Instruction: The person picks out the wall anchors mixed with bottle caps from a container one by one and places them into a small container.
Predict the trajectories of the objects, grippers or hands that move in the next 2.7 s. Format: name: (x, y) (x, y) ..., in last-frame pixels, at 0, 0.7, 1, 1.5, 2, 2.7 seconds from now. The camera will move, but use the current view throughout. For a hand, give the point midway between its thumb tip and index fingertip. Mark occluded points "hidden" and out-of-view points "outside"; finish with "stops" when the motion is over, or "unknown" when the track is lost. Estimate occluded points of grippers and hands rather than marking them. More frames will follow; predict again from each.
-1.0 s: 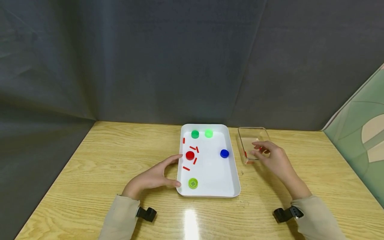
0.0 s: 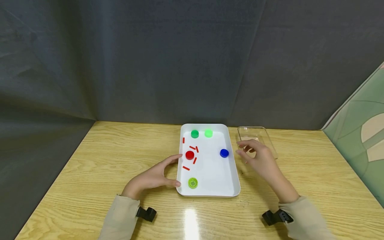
right hand: (242, 148) (217, 152) (209, 154) (199, 159) (194, 162) (191, 168)

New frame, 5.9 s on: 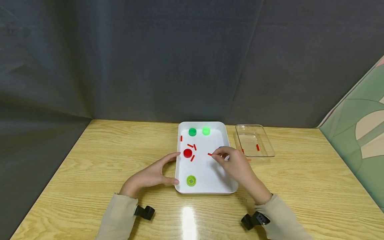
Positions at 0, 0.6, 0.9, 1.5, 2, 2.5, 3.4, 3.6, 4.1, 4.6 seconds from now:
red wall anchor: (210, 155) (225, 150) (233, 147) (248, 145) (253, 145) (252, 147) (249, 158) hidden hidden hidden
right hand: (217, 157) (231, 152) (240, 149) (254, 147) (260, 147) (259, 149) (257, 148) (253, 148) (242, 147) (228, 147)

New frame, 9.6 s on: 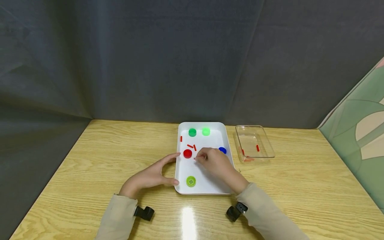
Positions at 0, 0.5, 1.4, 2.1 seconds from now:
red wall anchor: (196, 159) (204, 158) (230, 150) (246, 147)
right hand: (201, 160) (209, 159) (235, 151) (250, 148)

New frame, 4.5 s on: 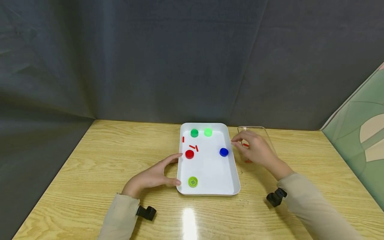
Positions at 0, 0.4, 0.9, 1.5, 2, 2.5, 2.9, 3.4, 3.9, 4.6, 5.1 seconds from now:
red wall anchor: (197, 148) (197, 148) (197, 148) (197, 148) (197, 150) (197, 150) (198, 150) (200, 149) (210, 147) (226, 146) (238, 144)
right hand: (237, 143) (222, 145) (212, 149) (204, 152) (201, 152) (201, 152) (202, 152) (205, 151) (214, 149) (230, 148) (241, 146)

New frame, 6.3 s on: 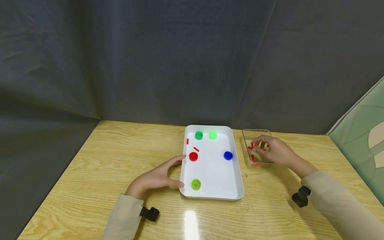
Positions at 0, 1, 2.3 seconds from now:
red wall anchor: (253, 145) (249, 153) hidden
right hand: (257, 147) (253, 144) (217, 141)

